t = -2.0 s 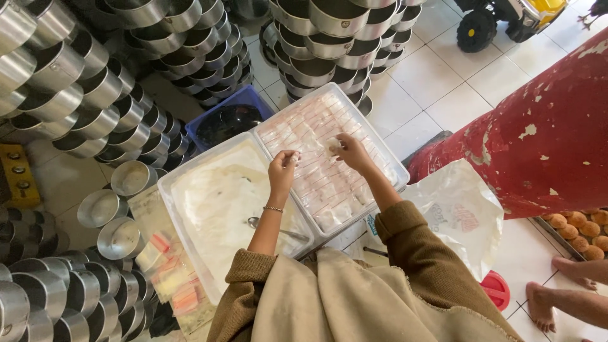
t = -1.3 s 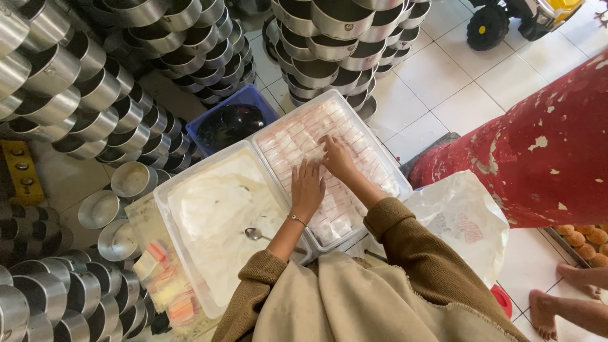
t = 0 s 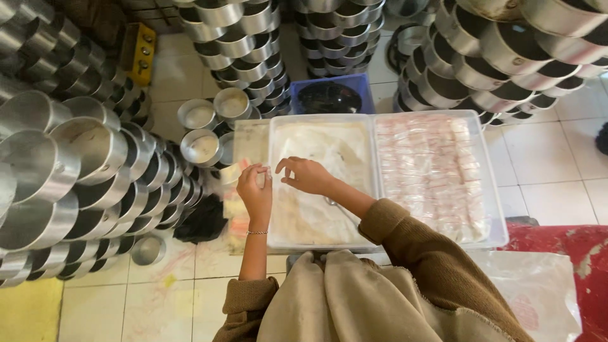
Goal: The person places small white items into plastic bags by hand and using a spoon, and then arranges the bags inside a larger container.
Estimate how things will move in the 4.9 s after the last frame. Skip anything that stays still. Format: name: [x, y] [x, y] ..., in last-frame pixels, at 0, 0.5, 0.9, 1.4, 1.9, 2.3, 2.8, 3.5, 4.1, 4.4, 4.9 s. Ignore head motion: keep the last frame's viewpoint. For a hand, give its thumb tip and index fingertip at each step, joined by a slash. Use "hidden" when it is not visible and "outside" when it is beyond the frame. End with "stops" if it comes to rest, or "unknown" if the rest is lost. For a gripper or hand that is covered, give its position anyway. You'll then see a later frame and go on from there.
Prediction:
metal spoon: [342, 210] [342, 210] [342, 210] [342, 210] [342, 210] [342, 210] [342, 210] [334, 205] [320, 189] [341, 152] [321, 149]
small clear zip bag: hidden hidden hidden [240, 190] [265, 191] [298, 186] [314, 189] [292, 183] [283, 181] [280, 179] [277, 178]
left hand: [269, 172]/[266, 170] [231, 201]/[229, 197] [245, 206]/[238, 202] [244, 199]/[242, 198] [268, 189]/[266, 191] [299, 188]/[297, 189] [309, 185]/[308, 183] [291, 179]/[288, 178] [280, 179]/[278, 178] [278, 178]/[276, 177] [276, 176]/[273, 175]
right hand: [283, 181]/[279, 172] [251, 194]/[245, 195] [249, 186]/[250, 185] [246, 185]/[243, 181] [267, 197]/[271, 191] [304, 184]/[310, 184] [325, 191]/[331, 188] [357, 218]/[359, 214] [331, 183]/[327, 180] [351, 156]/[348, 156] [345, 144]/[336, 146]

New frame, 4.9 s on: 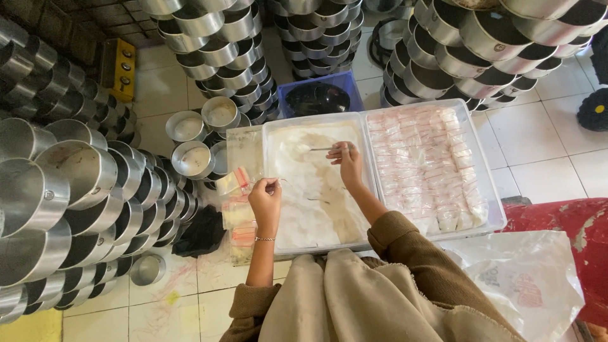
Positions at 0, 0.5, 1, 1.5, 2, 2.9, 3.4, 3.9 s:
metal spoon: [321, 149] [331, 158] [325, 162] [318, 174] [310, 185] [318, 147] [332, 156] [338, 159]
small clear zip bag: [280, 183] [289, 176] [299, 170] [290, 171] [298, 179] [288, 175] [288, 177] [299, 174]
left hand: [279, 181]/[276, 181] [286, 172]/[284, 173] [294, 166]/[293, 168] [292, 164]/[290, 167] [298, 172]/[296, 173] [287, 172]/[286, 172] [285, 171]/[284, 172] [297, 169]/[294, 169]
right hand: [345, 142]/[335, 145] [359, 146]/[347, 151] [337, 137]/[330, 148] [300, 173]/[300, 169] [320, 179]/[317, 180] [335, 142]/[329, 144] [358, 145]/[348, 150] [367, 145]/[356, 152]

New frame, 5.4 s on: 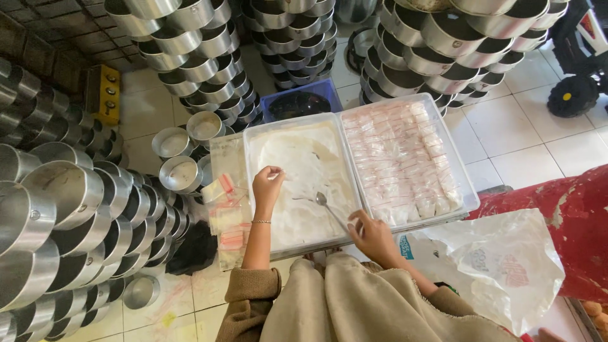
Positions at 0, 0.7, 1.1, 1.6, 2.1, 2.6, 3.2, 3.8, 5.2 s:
metal spoon: [334, 215] [326, 204] [326, 204] [326, 204] [326, 204] [326, 204] [326, 204] [326, 204] hidden
small clear zip bag: [285, 177] [319, 183] [340, 183] [372, 178] [394, 155] [385, 154] hidden hidden hidden
left hand: [283, 171]/[280, 171] [312, 175]/[314, 174] [333, 179]/[334, 175] [366, 171]/[367, 170] [390, 170]/[392, 162] [394, 182]/[392, 161] [329, 162]/[324, 151] [223, 223]/[218, 218] [238, 212]/[238, 212]
right hand: [350, 227]/[351, 221] [327, 182]/[327, 180] [346, 175]/[348, 173] [381, 171]/[379, 171] [402, 142]/[403, 143] [385, 148]/[388, 149] [357, 128]/[357, 127] [236, 212]/[236, 211] [236, 202]/[232, 196]

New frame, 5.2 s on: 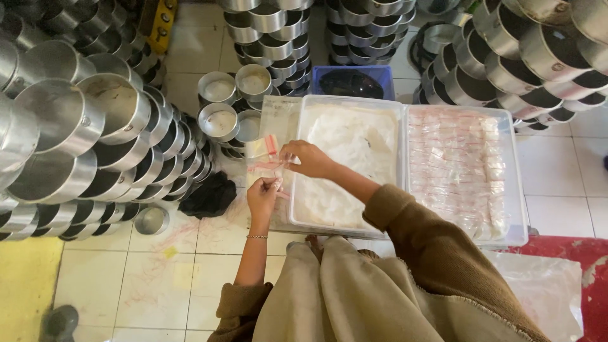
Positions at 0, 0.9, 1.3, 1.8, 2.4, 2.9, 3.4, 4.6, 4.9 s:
metal spoon: hidden hidden hidden hidden hidden hidden [367, 196] [353, 162] [368, 164]
small clear zip bag: [279, 169] [352, 177] [354, 184] [355, 184] [352, 185] [352, 185] [332, 180] [299, 174] [314, 170]
left hand: [279, 181]/[278, 181] [355, 181]/[351, 169] [350, 181]/[350, 181] [353, 183]/[350, 181] [350, 183]/[347, 184] [350, 193]/[357, 180] [330, 180]/[330, 176] [294, 173]/[296, 168] [310, 167]/[313, 163]
right hand: [285, 170]/[282, 163] [354, 176]/[356, 173] [361, 178]/[363, 176] [359, 180]/[359, 178] [354, 183]/[357, 182] [354, 188]/[361, 187] [365, 204]/[375, 191] [380, 156]/[363, 164] [399, 156]/[381, 167]

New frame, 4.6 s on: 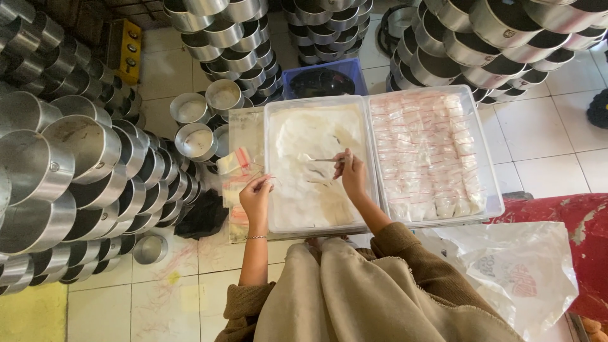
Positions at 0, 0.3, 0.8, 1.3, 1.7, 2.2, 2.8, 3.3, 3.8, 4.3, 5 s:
metal spoon: [324, 160] [337, 160] [343, 163] [330, 154] [319, 150] [319, 144] hidden hidden hidden hidden [304, 163]
small clear zip bag: [273, 181] [288, 174] [298, 165] [306, 161] [306, 157] [302, 157] [300, 160] hidden hidden hidden [296, 171]
left hand: [268, 181]/[269, 175] [284, 171]/[286, 167] [293, 161]/[293, 160] [301, 160]/[301, 157] [302, 158]/[302, 154] [295, 156]/[296, 152] [307, 155]/[299, 160] [297, 158]/[293, 161] [300, 158]/[297, 159] [297, 162]/[290, 166] [300, 172]/[300, 172]
right hand: [349, 150]/[335, 160] [366, 146]/[351, 160] [376, 145]/[360, 161] [352, 129]/[342, 149] [321, 127]/[326, 144] [315, 116]/[322, 138] [298, 148]/[308, 150] [306, 158]/[305, 158] [289, 172]/[299, 167] [284, 185]/[289, 177] [291, 159]/[298, 157]

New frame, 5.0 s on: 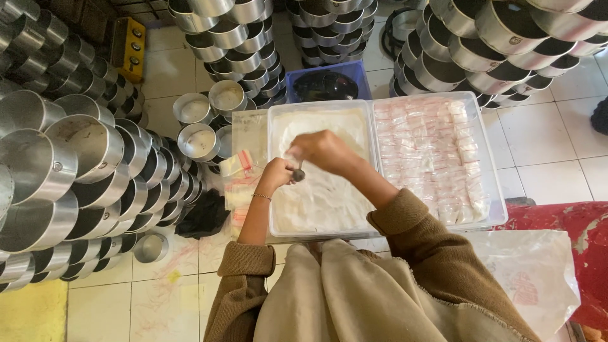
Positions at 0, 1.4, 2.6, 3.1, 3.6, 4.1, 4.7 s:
metal spoon: [300, 166] [339, 155] hidden [346, 187] [345, 206] stops
small clear zip bag: [294, 173] [289, 166] hidden [300, 162] [332, 170] [342, 177] [370, 181]
left hand: [298, 175]/[298, 175] [287, 163]/[284, 163] [300, 159]/[293, 160] [296, 156]/[292, 157] [326, 164]/[326, 163] [340, 175]/[340, 166] [369, 176]/[365, 174]
right hand: [287, 162]/[295, 160] [371, 136]/[357, 152] [296, 153]/[300, 152] [355, 189]/[355, 194] [352, 185]/[359, 171] [349, 177]/[351, 173] [378, 179]/[379, 177]

